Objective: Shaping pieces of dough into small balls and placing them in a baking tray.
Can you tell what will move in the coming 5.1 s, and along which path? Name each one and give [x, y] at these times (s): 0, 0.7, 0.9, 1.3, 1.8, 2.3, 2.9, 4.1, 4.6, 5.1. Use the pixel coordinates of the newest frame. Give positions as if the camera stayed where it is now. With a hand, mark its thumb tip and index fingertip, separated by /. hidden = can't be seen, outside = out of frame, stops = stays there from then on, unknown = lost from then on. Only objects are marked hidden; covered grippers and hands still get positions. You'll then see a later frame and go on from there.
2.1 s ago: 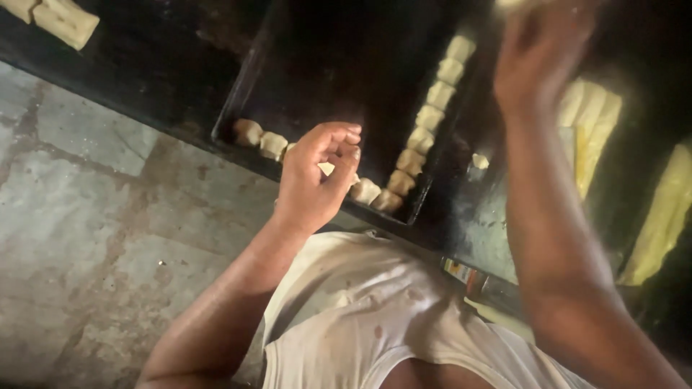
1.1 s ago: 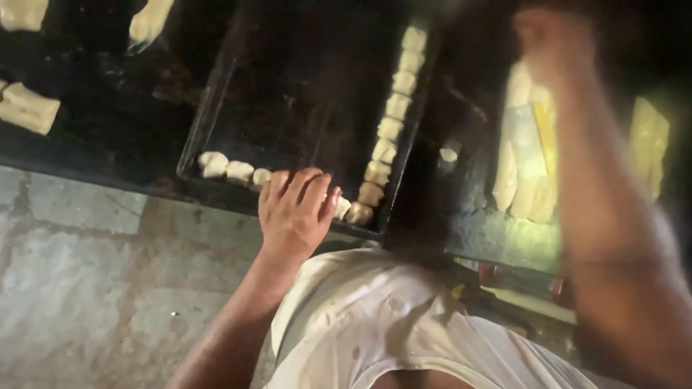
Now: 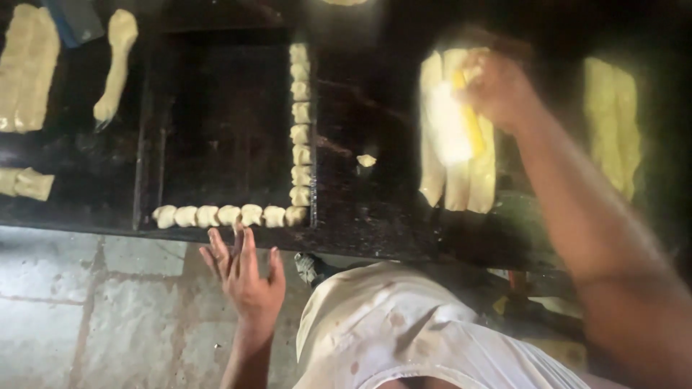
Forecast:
dough scraper with yellow handle: [454, 121] [363, 69] [363, 69] [363, 69] [363, 69] [363, 69] [363, 69] [526, 102] [450, 222] [534, 221]
long dough strip: [483, 162] [427, 279] [533, 251] [486, 223] [492, 225] [513, 219] [527, 213] [490, 208] [490, 208] hidden
left hand: [275, 246]/[246, 224] [406, 211]/[431, 195] [416, 238]/[427, 222] [441, 239]/[436, 232] [464, 230]/[455, 224] [437, 235]/[443, 208] [429, 218]/[431, 210] [307, 218]/[295, 212] [357, 212]/[355, 199] [370, 227]/[371, 217]
right hand: [453, 93]/[460, 69] [477, 309]/[466, 280] [672, 292]/[666, 275] [546, 246]/[571, 226] [510, 240]/[531, 213] [478, 241]/[500, 209] [446, 243]/[461, 207] [516, 105]/[528, 87] [475, 210]/[482, 204] [532, 226]/[550, 218]

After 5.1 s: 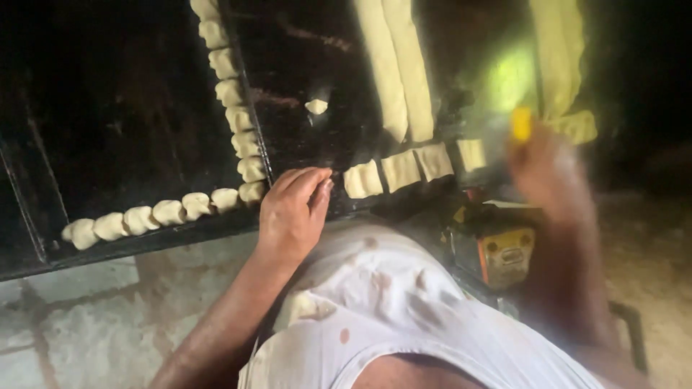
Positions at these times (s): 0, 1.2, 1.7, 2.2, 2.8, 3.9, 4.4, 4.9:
dough scraper with yellow handle: [508, 135] [516, 44] outside stops
small dough piece: [362, 179] [362, 179] [286, 176] [185, 224] [250, 206] [254, 207] [288, 184] [267, 216]
tiny dough scrap: [316, 106] [316, 106] [316, 106] [280, 154] hidden hidden hidden hidden
left hand: [329, 181]/[327, 169] [307, 186]/[301, 170] [305, 177]/[294, 158] [252, 180]/[259, 170] [318, 163]/[330, 158] [334, 168]/[338, 146] [288, 173]/[256, 129] [198, 187]/[174, 164]
right hand: [506, 141]/[524, 129] [549, 29]/outside [341, 159]/[341, 145] [312, 145]/[304, 139] [330, 167]/[336, 152] [349, 187]/[345, 170] [337, 153]/[335, 143] [339, 180]/[333, 150]

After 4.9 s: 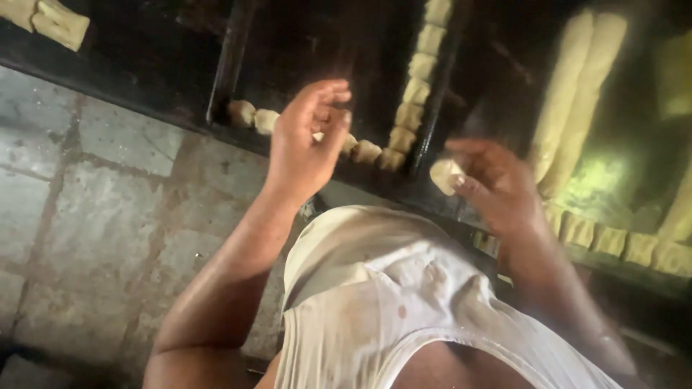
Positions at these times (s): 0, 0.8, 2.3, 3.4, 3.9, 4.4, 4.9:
small dough piece: [446, 175] [395, 129] [376, 121] stops
small dough piece: [486, 197] [486, 197] [505, 175] [474, 172] [485, 169] [510, 174] [482, 177]
left hand: [346, 113]/[343, 81] [392, 131]/[390, 129] [479, 183]/[477, 172] [456, 182]/[456, 157] [463, 178]/[466, 157] [480, 177]/[488, 164] [458, 176]/[461, 164]
right hand: [448, 183]/[452, 155] [534, 186]/[539, 179] [497, 184]/[499, 174] [652, 238]/[663, 228] [683, 267]/[682, 263] [502, 213]/[513, 186] [478, 174]/[473, 160]

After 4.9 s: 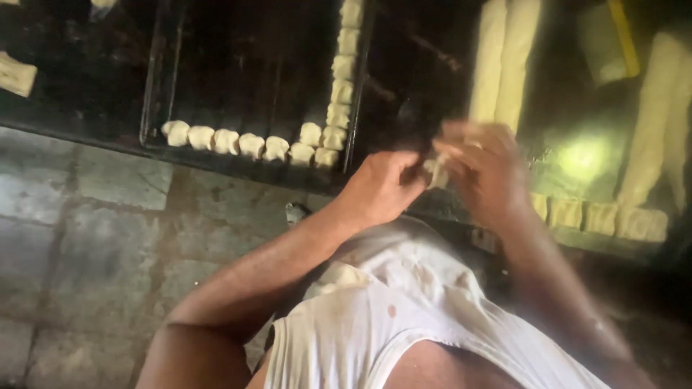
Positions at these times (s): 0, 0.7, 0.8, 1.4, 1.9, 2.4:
small dough piece: [435, 171] [431, 162] [413, 161] [331, 116] [350, 121] [308, 87]
left hand: [422, 175]/[425, 162] [289, 130]/[271, 96] [279, 129]/[265, 97] [343, 119]/[342, 113] [348, 115]/[354, 96] [415, 175]/[423, 160]
right hand: [440, 169]/[433, 156] [439, 163]/[445, 145] [429, 158]/[430, 135] [439, 132]/[433, 128] [517, 218]/[515, 206] [609, 213]/[614, 196]

